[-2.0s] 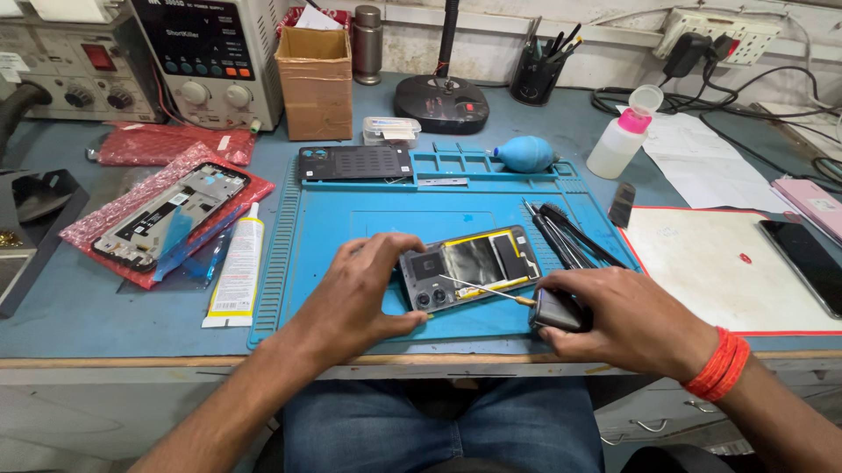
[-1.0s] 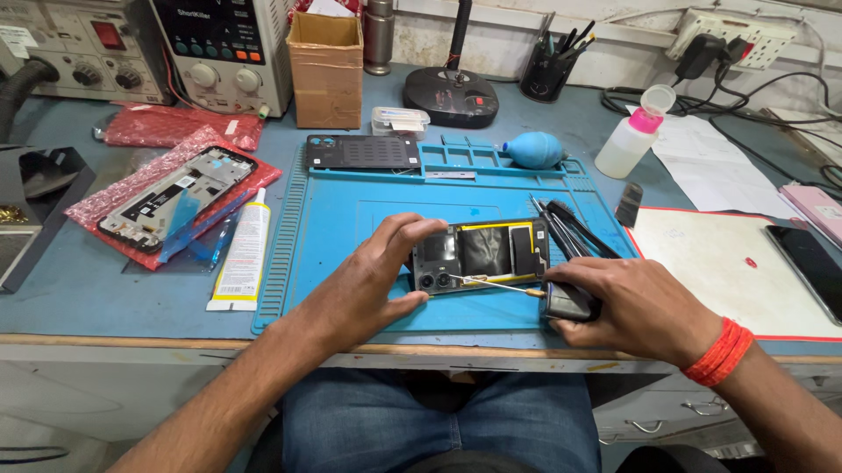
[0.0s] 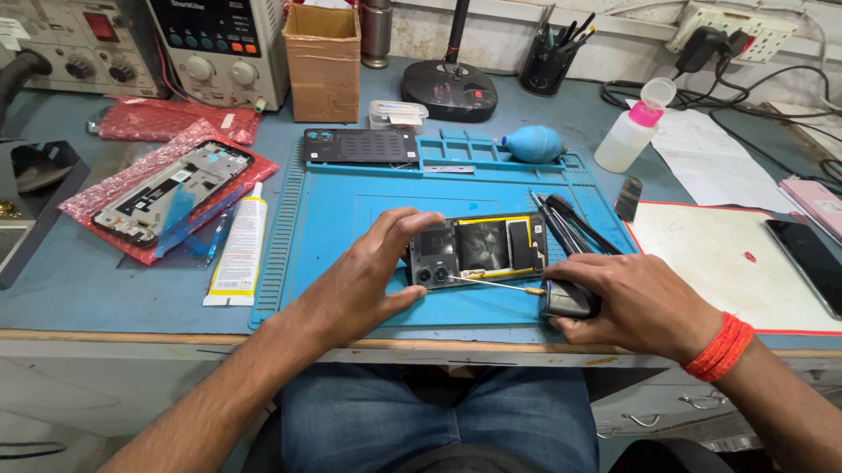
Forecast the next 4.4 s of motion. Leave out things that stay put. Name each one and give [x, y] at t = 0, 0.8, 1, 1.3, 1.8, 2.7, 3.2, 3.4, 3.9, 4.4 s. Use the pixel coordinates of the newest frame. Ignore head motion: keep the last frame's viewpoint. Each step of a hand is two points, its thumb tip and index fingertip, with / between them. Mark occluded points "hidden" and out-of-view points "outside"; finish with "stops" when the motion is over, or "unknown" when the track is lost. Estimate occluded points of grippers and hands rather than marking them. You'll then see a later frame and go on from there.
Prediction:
dark rotary tool with long metal tip: [563, 297] [548, 302] [557, 300] [561, 296] [559, 293] [559, 298] [560, 299] [558, 296] [566, 298] [543, 298]
left hand: [423, 299]/[437, 217] [423, 298]/[437, 216] [424, 299]/[438, 217] [425, 296]/[439, 215] [423, 298]/[437, 216] [424, 298]/[439, 216] [424, 297]/[439, 215] [424, 298]/[439, 216] [424, 295]/[435, 217] [423, 291]/[435, 269]
right hand: [555, 327]/[546, 270] [539, 330]/[529, 276] [548, 331]/[538, 275] [554, 327]/[542, 270] [549, 323]/[543, 268] [547, 327]/[545, 275] [547, 327]/[545, 275] [548, 325]/[545, 274] [554, 326]/[553, 274] [535, 330]/[532, 276]

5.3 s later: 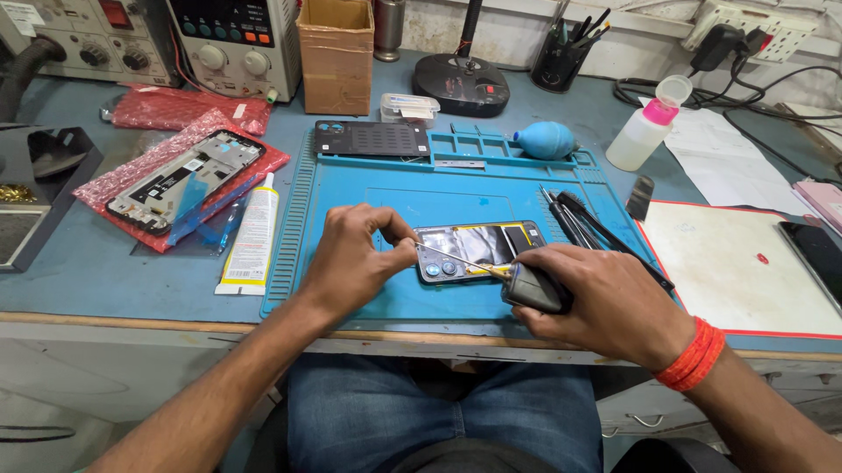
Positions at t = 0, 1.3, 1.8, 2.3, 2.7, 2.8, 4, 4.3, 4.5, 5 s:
dark rotary tool with long metal tip: [529, 285] [522, 282] [546, 289] [553, 293] [550, 323] [549, 325] [557, 325] [561, 321] [561, 320] [562, 307]
left hand: [412, 247]/[407, 246] [401, 238]/[398, 238] [381, 218]/[383, 214] [396, 240]/[379, 246] [392, 264]/[376, 258] [394, 261]/[381, 255] [400, 266]/[394, 237] [426, 291]/[421, 218] [425, 289]/[422, 218] [429, 288]/[430, 223]
right hand: [522, 316]/[517, 260] [512, 311]/[514, 257] [534, 315]/[539, 263] [543, 321]/[543, 265] [536, 351]/[540, 305] [536, 352]/[540, 305] [544, 355]/[546, 301] [549, 349]/[553, 295] [549, 350]/[549, 294] [547, 337]/[550, 283]

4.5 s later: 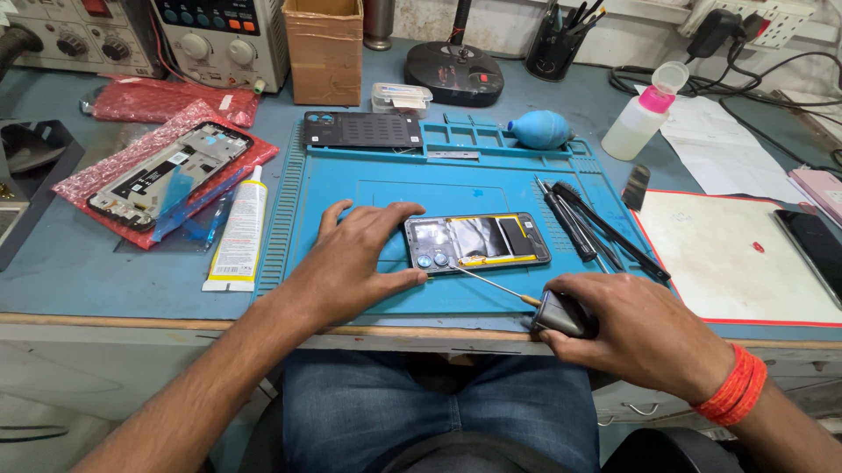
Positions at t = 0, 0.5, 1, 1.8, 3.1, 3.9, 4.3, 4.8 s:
dark rotary tool with long metal tip: [556, 311] [558, 298] [562, 283] [570, 249] [548, 238] [555, 290] [548, 292] [545, 292]
left hand: [420, 283]/[417, 210] [424, 281]/[424, 216] [425, 281]/[435, 217] [422, 281]/[447, 197] [422, 280]/[446, 199] [421, 279]/[438, 184] stops
right hand: [545, 341]/[545, 285] [543, 329]/[546, 275] [551, 316]/[542, 257] [572, 287]/[552, 224] [576, 275]/[535, 214] [542, 321]/[539, 265] [537, 323]/[532, 264] [532, 324]/[528, 262]

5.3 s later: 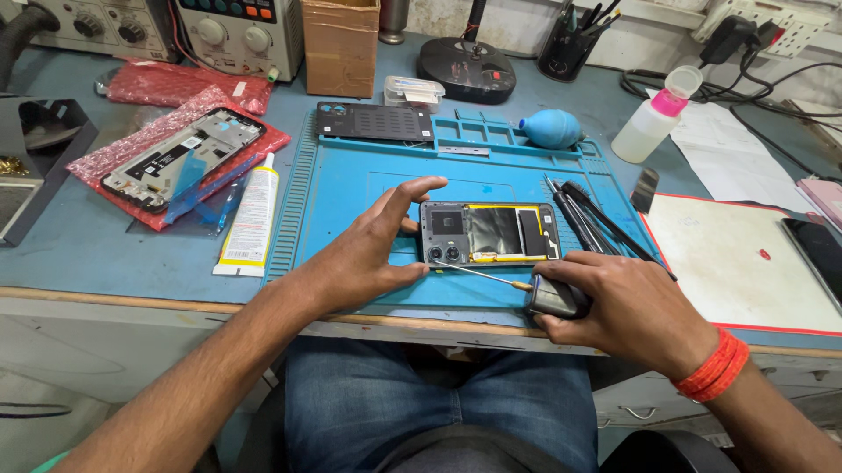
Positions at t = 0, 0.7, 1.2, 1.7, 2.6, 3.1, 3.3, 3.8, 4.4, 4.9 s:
left hand: [424, 276]/[443, 180] [423, 276]/[444, 180] [423, 276]/[444, 180] [424, 277]/[443, 182] [422, 276]/[441, 180] [422, 280]/[441, 182] [424, 280]/[440, 185] [439, 275]/[454, 231] [406, 237]/[399, 237] [375, 183]/[396, 181]

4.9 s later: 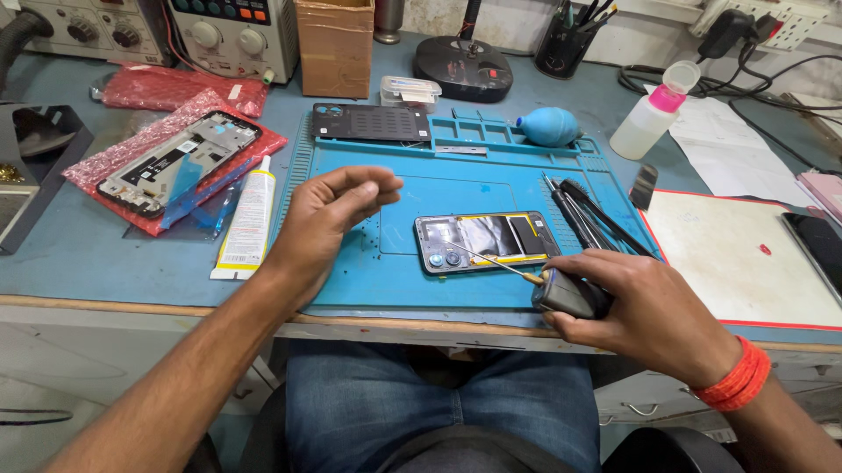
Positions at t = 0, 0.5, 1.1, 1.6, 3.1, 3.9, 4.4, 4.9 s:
dark rotary tool with long metal tip: [562, 290] [559, 287] [555, 250] [555, 250] [544, 252] [548, 250] [533, 251] [529, 252]
left hand: [372, 184]/[393, 181] [386, 203]/[384, 198] [440, 282]/[428, 199] [440, 280]/[428, 206] stops
right hand: [552, 323]/[547, 261] [544, 316]/[545, 259] [543, 278]/[551, 227] [542, 278]/[546, 229] [532, 278]/[539, 229] [535, 277]/[541, 230] [526, 279]/[526, 226] [521, 282]/[521, 225]

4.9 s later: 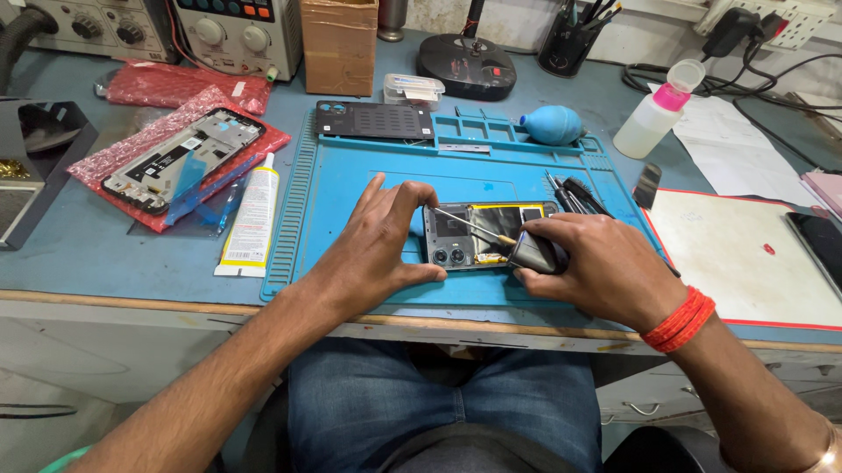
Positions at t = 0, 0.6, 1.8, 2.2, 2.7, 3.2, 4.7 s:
dark rotary tool with long metal tip: [531, 251] [534, 255] [543, 264] [542, 262] [547, 268] [548, 269] [567, 272]
right hand: [524, 280]/[524, 224] [525, 284]/[523, 228] [533, 296]/[533, 239] [532, 294]/[533, 236] [535, 300]/[531, 241] [536, 300]/[532, 241] [558, 303]/[553, 248]

